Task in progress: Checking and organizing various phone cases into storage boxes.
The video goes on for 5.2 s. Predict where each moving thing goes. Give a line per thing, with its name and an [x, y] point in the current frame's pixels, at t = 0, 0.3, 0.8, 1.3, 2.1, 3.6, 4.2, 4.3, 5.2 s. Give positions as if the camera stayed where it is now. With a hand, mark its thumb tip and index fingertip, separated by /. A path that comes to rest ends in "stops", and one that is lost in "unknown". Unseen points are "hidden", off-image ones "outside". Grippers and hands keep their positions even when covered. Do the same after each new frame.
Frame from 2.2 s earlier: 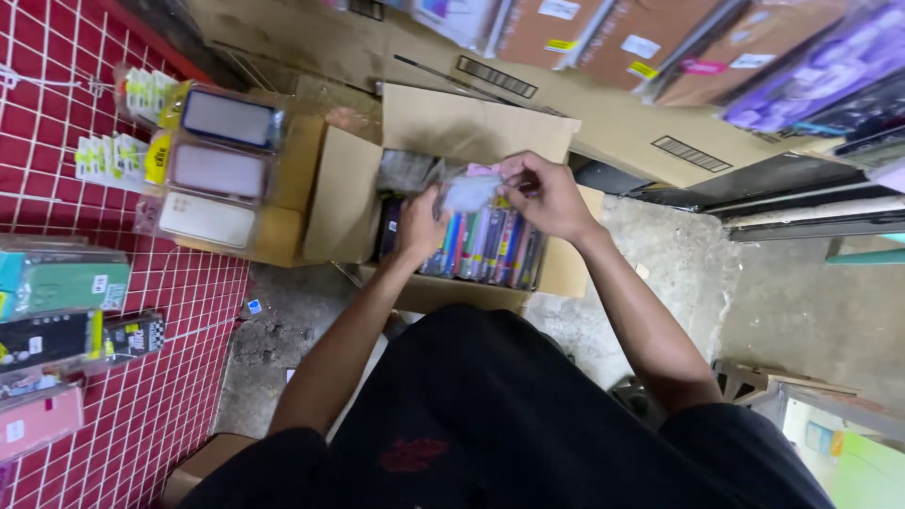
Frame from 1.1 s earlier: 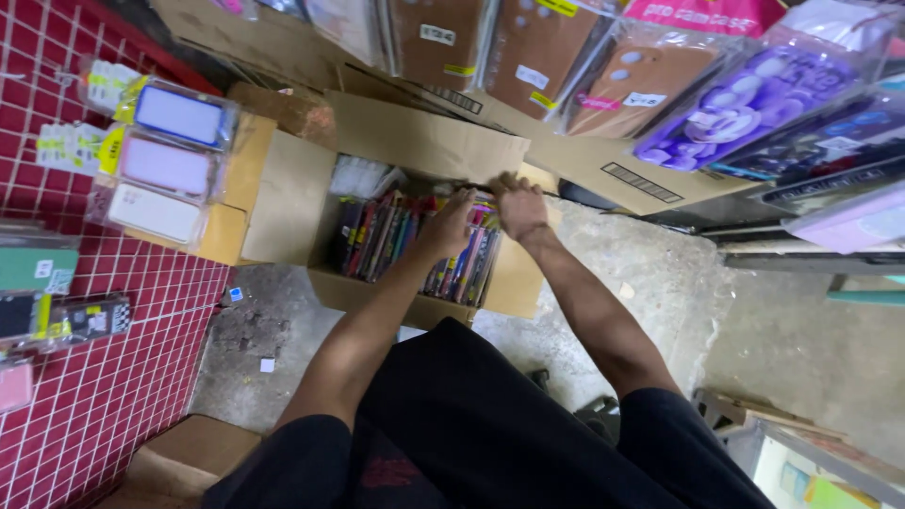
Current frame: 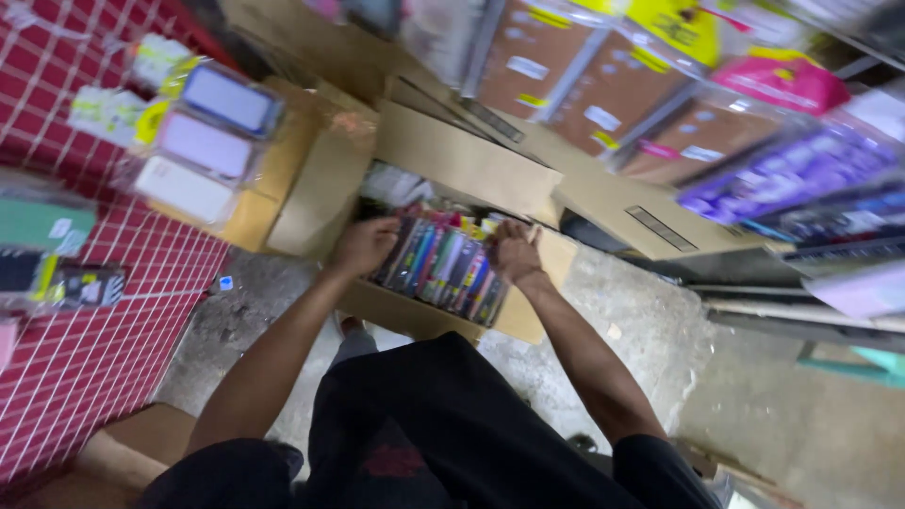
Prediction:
white phone case with colorful back: [184, 189] [184, 189] [184, 189] [178, 198] [223, 211] [432, 258] [439, 284] [445, 294] [430, 320]
clear plastic sleeve with white label: [175, 187] [175, 187] [175, 187] [169, 195] [213, 211] [407, 244] [370, 245] [348, 246] [319, 278]
left hand: [393, 238]/[396, 222] [265, 210]/[270, 204] [133, 241]/[136, 239] [133, 228]/[134, 230] [137, 234]/[130, 230] [385, 394]/[389, 364] [368, 377]/[355, 346] [356, 375]/[340, 347] [358, 379]/[356, 358]
right hand: [491, 249]/[500, 225] [398, 213]/[389, 203] [157, 252]/[141, 234] [133, 249]/[121, 224] [176, 233]/[169, 217] [449, 355]/[438, 336] [459, 380]/[457, 369] [457, 382]/[455, 371] [457, 411]/[448, 409]

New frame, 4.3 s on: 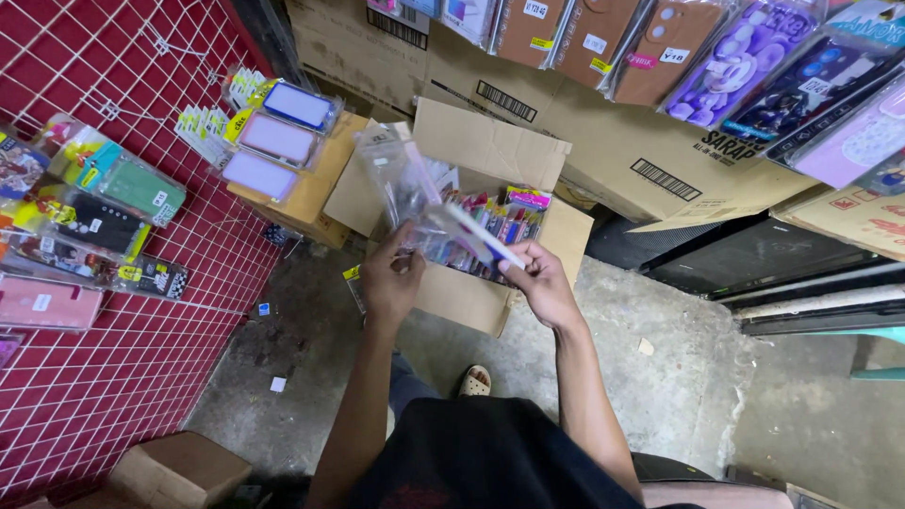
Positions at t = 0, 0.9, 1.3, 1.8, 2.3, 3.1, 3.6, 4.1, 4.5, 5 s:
white phone case with colorful back: [484, 236] [472, 249] [474, 241] [480, 243] [478, 243] [452, 226] [455, 243] [462, 250] stops
clear plastic sleeve with white label: [402, 188] [376, 213] [380, 219] [427, 233] [455, 238] [443, 221] [449, 237] [458, 245] [463, 244] [459, 251]
left hand: [419, 251]/[407, 220] [423, 244]/[420, 230] [425, 256]/[422, 223] [455, 261]/[447, 224] [468, 257]/[455, 214] [491, 281]/[494, 231] [480, 306]/[483, 258] [484, 294]/[481, 275] [484, 304]/[486, 284] [479, 302]/[475, 282]
right hand: [505, 267]/[502, 260] [509, 275]/[501, 269] [513, 271]/[504, 264] [518, 278]/[511, 260] [525, 279]/[515, 260] [510, 269]/[509, 255] [516, 288]/[522, 277] [520, 297]/[520, 286] [502, 308]/[509, 290] [510, 317]/[510, 288]

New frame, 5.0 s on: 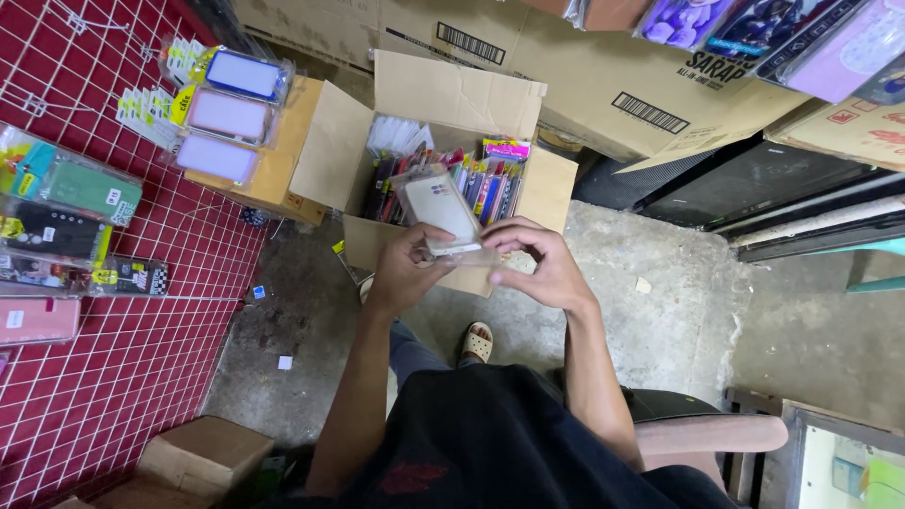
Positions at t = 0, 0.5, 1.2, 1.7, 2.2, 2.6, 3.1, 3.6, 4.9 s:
white phone case with colorful back: [443, 212] [432, 205] [407, 164] [353, 98] [308, 81] [301, 80] [321, 81] [391, 87] [523, 87]
clear plastic sleeve with white label: [440, 208] [426, 197] [404, 156] [348, 88] [307, 69] [301, 67] [323, 66] [396, 77] [524, 86]
left hand: [456, 263]/[451, 242] [450, 257]/[449, 247] [417, 215]/[414, 204] [358, 145]/[354, 145] [300, 118]/[290, 110] [294, 119]/[280, 111] [300, 111]/[292, 78] [367, 107]/[370, 92] [503, 113]/[505, 97]
right hand: [488, 278]/[485, 247] [472, 236]/[484, 239] [440, 212]/[447, 207] [383, 136]/[392, 144] [326, 121]/[337, 134] [309, 117]/[324, 117] [336, 121]/[346, 111] [402, 79]/[428, 27] [552, 62]/[533, 50]

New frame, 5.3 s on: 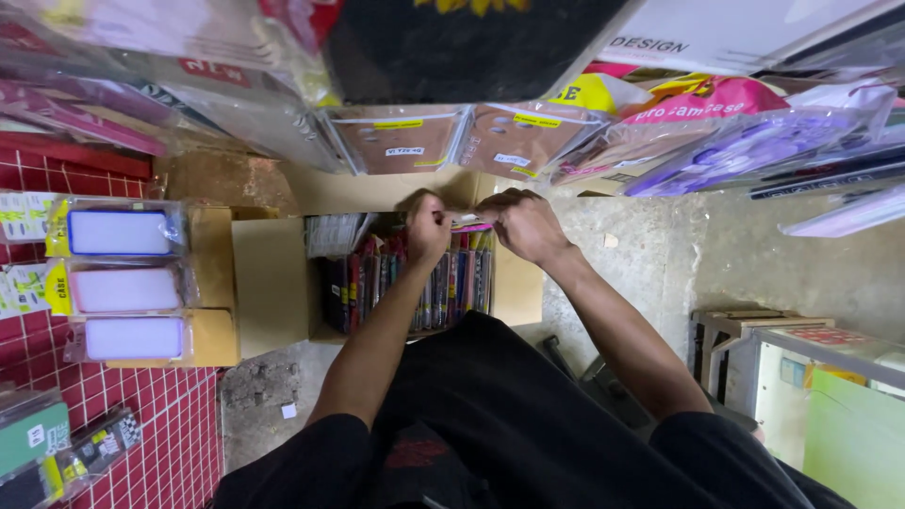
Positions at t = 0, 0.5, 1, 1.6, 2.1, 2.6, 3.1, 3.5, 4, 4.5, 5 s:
white phone case with colorful back: [465, 216] [470, 221] [456, 230] [460, 236] [459, 234] hidden hidden hidden hidden hidden hidden
clear plastic sleeve with white label: [465, 215] [470, 220] [456, 229] [460, 235] [459, 233] hidden hidden hidden hidden hidden hidden
pink phone case: [124, 288] [124, 288] [124, 288] [124, 288] [124, 288] [124, 288] [124, 288] [124, 288] [116, 328] [117, 337] [194, 307]
clear sleeve with yellow CASE header: [115, 288] [115, 288] [115, 288] [115, 288] [115, 288] [115, 288] [115, 288] [115, 288] [105, 324] [104, 327] [184, 292]
left hand: [447, 216]/[440, 209] [456, 239]/[454, 223] [464, 257]/[457, 240] [450, 246]/[443, 230] [462, 247]/[450, 241] [436, 283]/[428, 260] [178, 356]/[181, 346] [145, 371]/[142, 363] [121, 356]/[122, 349] [123, 388]/[95, 376] [175, 412]/[125, 382]
right hand: [498, 223]/[478, 210] [499, 224]/[481, 209] [469, 242]/[454, 227] [484, 240]/[477, 239] [469, 243]/[466, 218] [470, 261]/[466, 242] [251, 330]/[235, 319] [163, 363]/[151, 346] [128, 420]/[111, 406] [66, 425]/[41, 392] [137, 398]/[152, 359]

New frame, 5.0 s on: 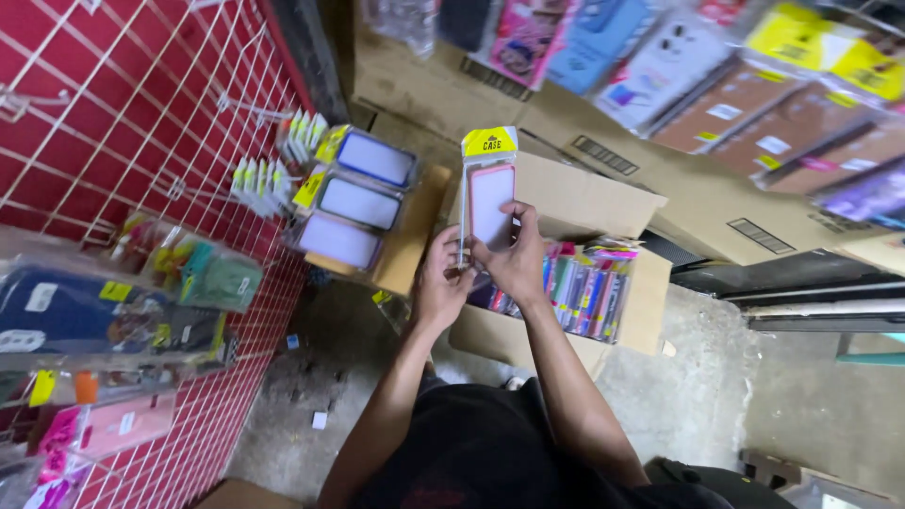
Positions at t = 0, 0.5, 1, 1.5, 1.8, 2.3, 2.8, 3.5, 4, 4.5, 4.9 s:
pink phone case: [492, 205] [619, 229] [716, 250] [656, 286] [645, 306] [649, 290] [645, 268] [653, 259] [643, 260] [629, 255] [660, 241]
clear sleeve with yellow CASE header: [488, 192] [573, 195] [650, 210] [617, 198] [587, 193] [602, 186] [587, 159] [571, 168] [601, 171] [589, 186] [655, 227]
left hand: [474, 271]/[460, 228] [585, 276]/[591, 244] [657, 304]/[684, 266] [649, 289]/[664, 256] [624, 270]/[626, 238] [654, 254]/[652, 228] [653, 253]/[650, 225] [649, 277]/[639, 228] [654, 290]/[670, 240] [634, 277]/[646, 226] [654, 333]/[705, 290]
right hand: [472, 240]/[508, 208] [656, 262]/[657, 222] [804, 287]/[756, 253] [738, 350]/[717, 306] [711, 361]/[699, 326] [709, 347]/[701, 307] [696, 322]/[704, 283] [699, 319]/[718, 282] [699, 319]/[716, 283] [699, 338]/[707, 298] [697, 314]/[734, 264]

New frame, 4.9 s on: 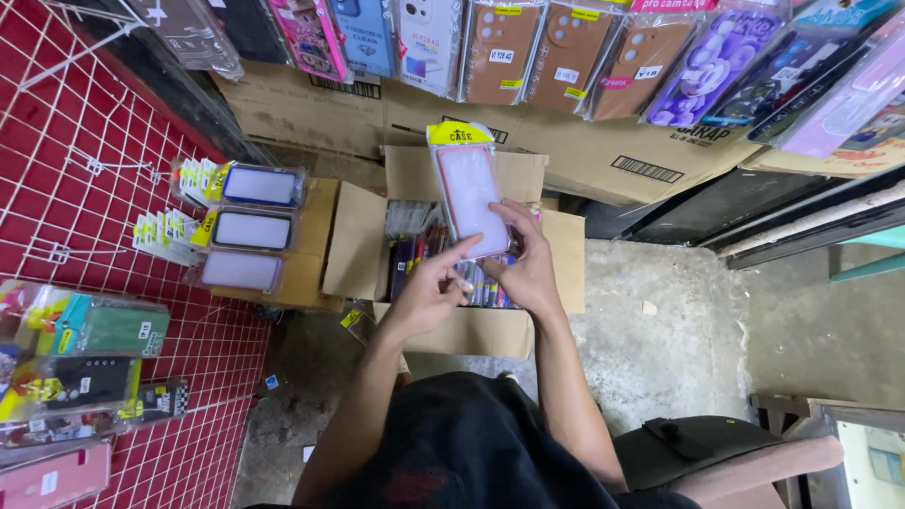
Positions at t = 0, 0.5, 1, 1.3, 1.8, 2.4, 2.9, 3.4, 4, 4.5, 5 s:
pink phone case: [472, 201] [446, 210] [423, 199] [404, 205] [412, 244] [509, 192] [520, 198] [517, 212] [523, 208] hidden hidden
clear sleeve with yellow CASE header: [468, 189] [446, 202] [424, 189] [406, 195] [412, 244] [509, 190] [520, 196] [517, 211] [523, 207] hidden hidden
left hand: [453, 290]/[480, 238] [439, 287]/[444, 240] [413, 248]/[403, 227] [393, 246]/[379, 214] [390, 245]/[395, 236] [483, 203]/[477, 195] [514, 232]/[506, 221] [517, 230]/[493, 192] [514, 246]/[509, 206] [504, 249]/[500, 218] [266, 285]/[261, 279]
right hand: [483, 262]/[493, 206] [477, 271]/[476, 250] [447, 244]/[462, 246] [406, 245]/[424, 223] [433, 246]/[436, 188] [530, 178]/[518, 165] [541, 184]/[529, 170] [538, 214]/[533, 207] [518, 238]/[519, 206] [514, 253]/[514, 218] [354, 244]/[341, 228]

